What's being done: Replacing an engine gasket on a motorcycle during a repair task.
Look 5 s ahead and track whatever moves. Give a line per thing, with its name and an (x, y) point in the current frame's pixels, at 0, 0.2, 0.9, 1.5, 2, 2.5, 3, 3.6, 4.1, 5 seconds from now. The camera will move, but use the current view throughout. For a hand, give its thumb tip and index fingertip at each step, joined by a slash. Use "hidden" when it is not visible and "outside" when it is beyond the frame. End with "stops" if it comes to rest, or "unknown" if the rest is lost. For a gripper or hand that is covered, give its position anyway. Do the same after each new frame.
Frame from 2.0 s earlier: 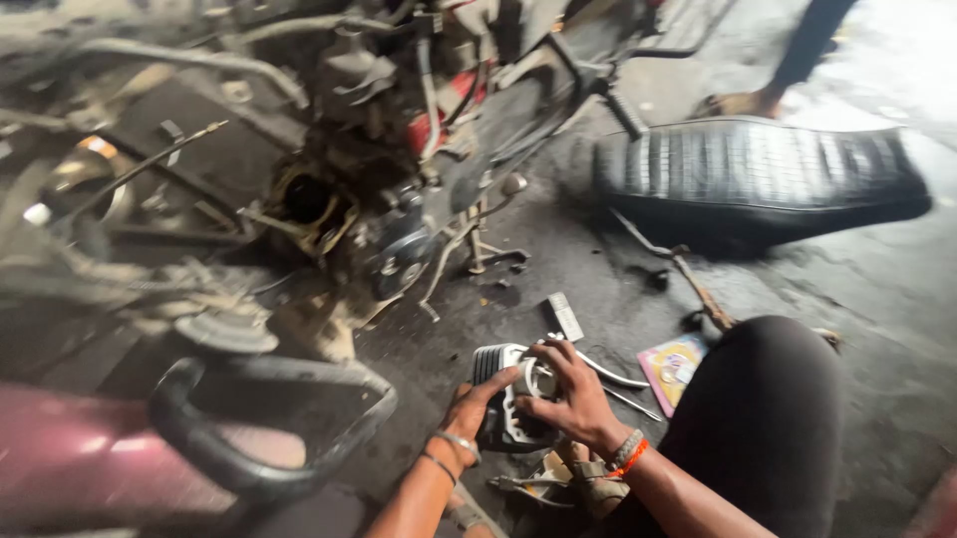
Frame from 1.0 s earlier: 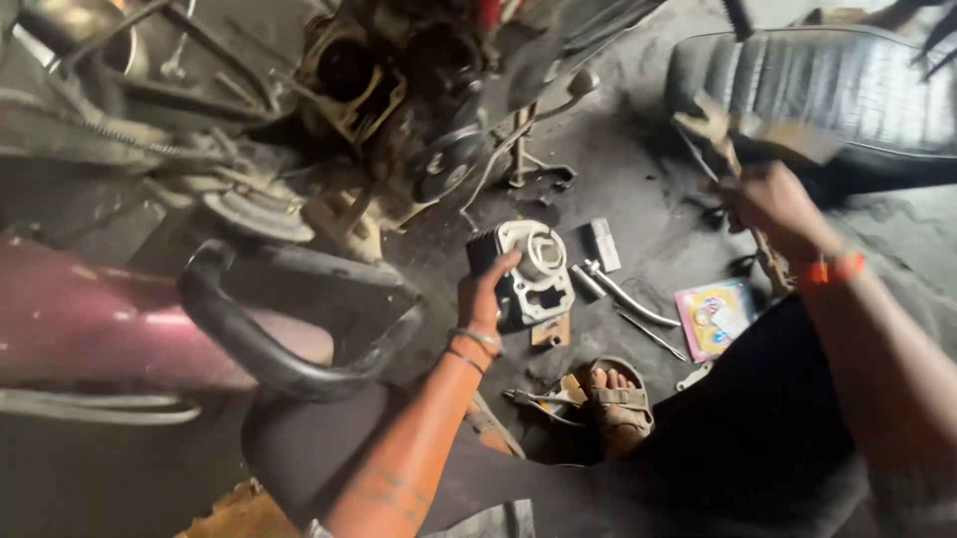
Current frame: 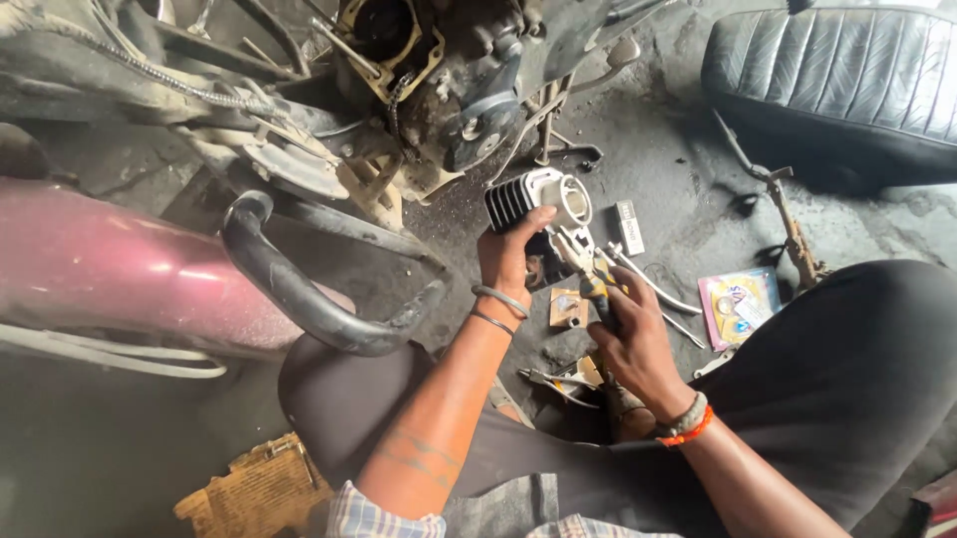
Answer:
finned engine cylinder block with piston: (535, 217) (543, 221) (540, 226) (542, 208) (538, 206) (544, 204) (547, 205) (566, 205) (557, 199) (556, 181)
yellow-handled combination pliers: (591, 273) (595, 279) (584, 291) (586, 290) (581, 295) (577, 294) (576, 299) (614, 285) (609, 279) (580, 278)
left hand: (545, 212)/(539, 215) (553, 218)/(552, 225) (556, 221)/(549, 232) (569, 215)/(546, 232) (572, 220)/(520, 198) (579, 222)/(528, 196) (580, 227)/(521, 187) (526, 179)/(537, 178) (519, 184)/(527, 178) (474, 180)/(518, 161)
right hand: (594, 331)/(594, 285) (597, 330)/(599, 286) (581, 345)/(578, 304) (580, 349)/(580, 341) (570, 346)/(561, 325) (565, 348)/(565, 345) (563, 352)/(564, 348) (610, 344)/(621, 319) (597, 333)/(610, 294) (586, 336)/(567, 317)

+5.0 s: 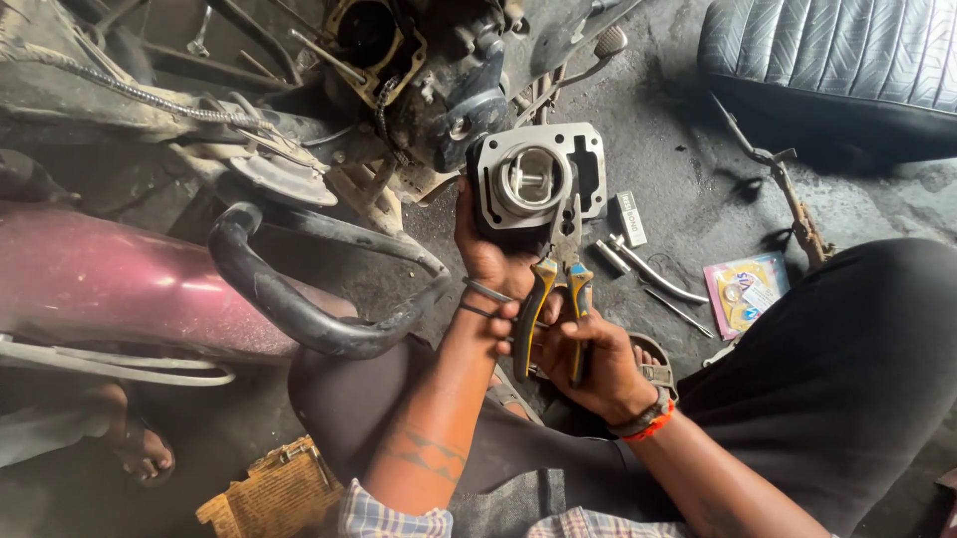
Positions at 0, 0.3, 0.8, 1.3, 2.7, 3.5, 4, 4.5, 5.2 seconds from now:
finned engine cylinder block with piston: (538, 179) (542, 182) (542, 185) (564, 188) (544, 201) (552, 204) (526, 197) stops
yellow-handled combination pliers: (561, 275) (577, 277) (584, 280) (575, 285) (550, 287) (559, 279) (544, 286) (548, 288) (537, 336)
left hand: (457, 183)/(501, 161) (465, 183)/(508, 162) (464, 182)/(498, 160) (493, 172)/(528, 163) (525, 208)/(527, 196) (535, 209)/(531, 199) (519, 203)/(508, 189) (521, 201)/(506, 182) (511, 193)/(499, 162)
right hand: (569, 332)/(550, 314) (572, 302)/(538, 305) (574, 315)/(540, 303) (589, 304)/(561, 312) (572, 299)/(553, 313) (581, 299)/(559, 313) (580, 300)/(560, 314) (582, 300)/(566, 318) (565, 372)/(558, 366)

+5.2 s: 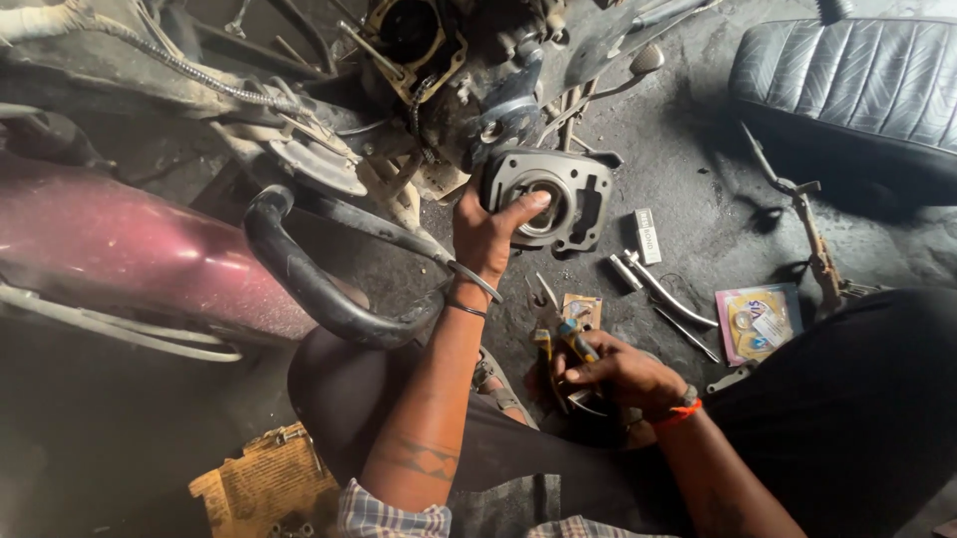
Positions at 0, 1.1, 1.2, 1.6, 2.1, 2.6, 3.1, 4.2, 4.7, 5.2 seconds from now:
finned engine cylinder block with piston: (547, 202) (567, 217) (565, 215) (560, 214) (549, 208) (545, 200) (553, 199) (606, 241) (626, 232) (615, 222)
yellow-handled combination pliers: (559, 336) (583, 326) (583, 324) (587, 330) (656, 289) (703, 292) stops
left hand: (537, 196)/(526, 166) (556, 206)/(536, 165) (555, 202)/(523, 160) (549, 203)/(525, 166) (537, 196)/(519, 176) (531, 186)/(517, 177) (541, 188)/(524, 175) (600, 233)/(572, 173) (571, 197)/(563, 184) (401, 444)/(405, 437)
right hand: (567, 379)/(560, 373) (630, 346)/(611, 362) (624, 340)/(609, 356) (619, 351)/(604, 356) (661, 317)/(680, 324) (619, 327)/(623, 327) (543, 399)/(547, 436) (601, 180)/(609, 155) (662, 241)/(630, 223) (642, 260)/(658, 205)

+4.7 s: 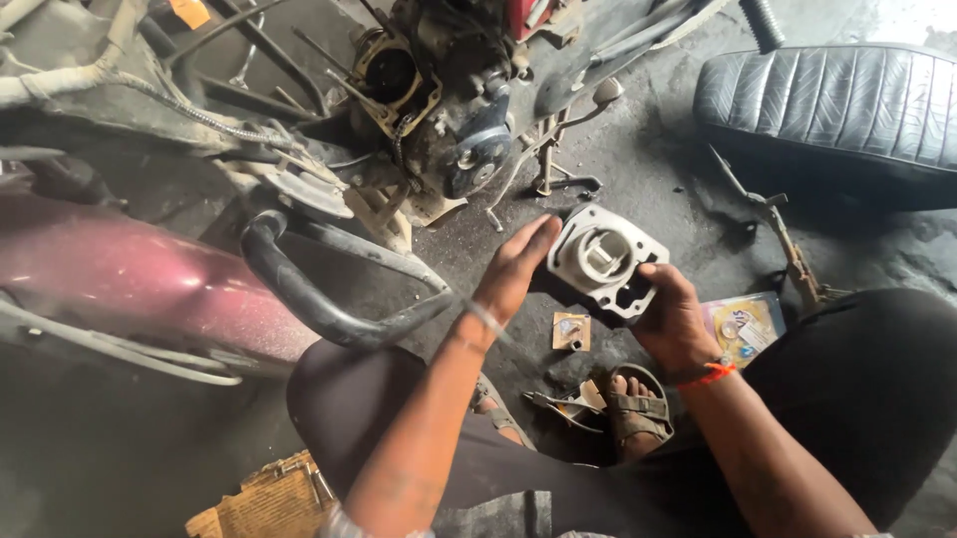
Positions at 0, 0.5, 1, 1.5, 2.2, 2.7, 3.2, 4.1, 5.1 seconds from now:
finned engine cylinder block with piston: (607, 262) (593, 252) (535, 314) (520, 307) (518, 317) (531, 326) (531, 318) (526, 299) outside
dark grey cleaning rag: (499, 514) (499, 514) (499, 514) (480, 511) (664, 359) (600, 314) (727, 338) hidden hidden
left hand: (549, 230)/(546, 218) (399, 476)/(403, 469) (469, 265)/(519, 249) (473, 252)/(503, 255) (484, 249)/(520, 239) (507, 260)/(536, 260) (482, 260)/(525, 241) (472, 244)/(518, 244) outside/(306, 527)
right hand: (640, 269)/(611, 253) (619, 286)/(633, 235) (548, 447)/(574, 379) (510, 525)/(503, 507) (676, 377)/(672, 361) (582, 359)/(568, 341) (700, 327)/(692, 312) outside (449, 516)/(426, 471)

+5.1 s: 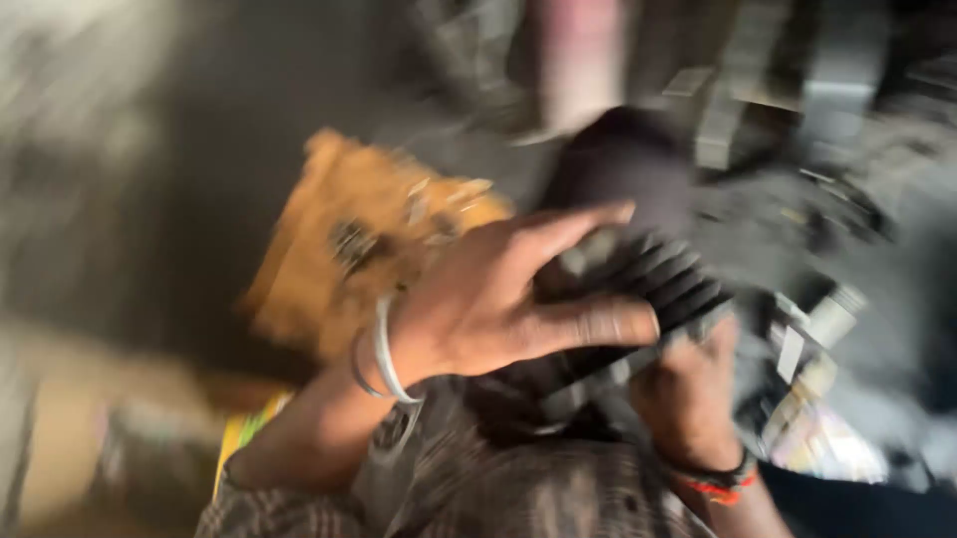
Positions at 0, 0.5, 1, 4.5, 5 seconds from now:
finned engine cylinder block with piston: (628, 314) (361, 333) hidden hidden hidden
left hand: (636, 326)/(608, 219) (362, 354)/(313, 321) (405, 336)/(387, 338) outside outside
right hand: (653, 319)/(642, 280) (520, 403)/(510, 321) (857, 288)/(866, 246) unknown

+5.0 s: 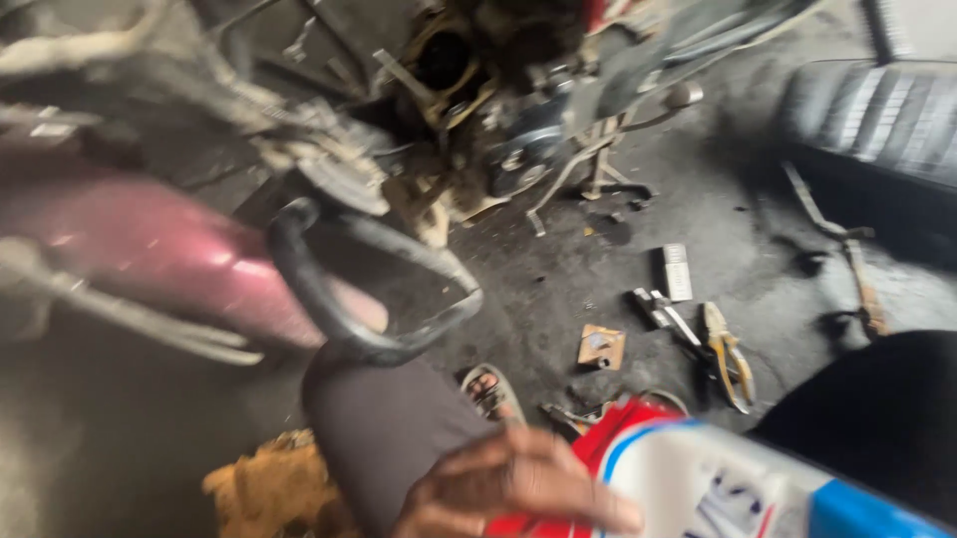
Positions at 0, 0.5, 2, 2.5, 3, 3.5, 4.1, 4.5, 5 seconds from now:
colourful plastic gasket packet: (718, 486) (795, 465) (640, 278) (641, 269) (642, 278) (642, 286) (642, 296) (663, 333) (228, 471)
yellow paper gasket: hidden hidden hidden (622, 282) (624, 286) (626, 290) (738, 239) (776, 212) hidden

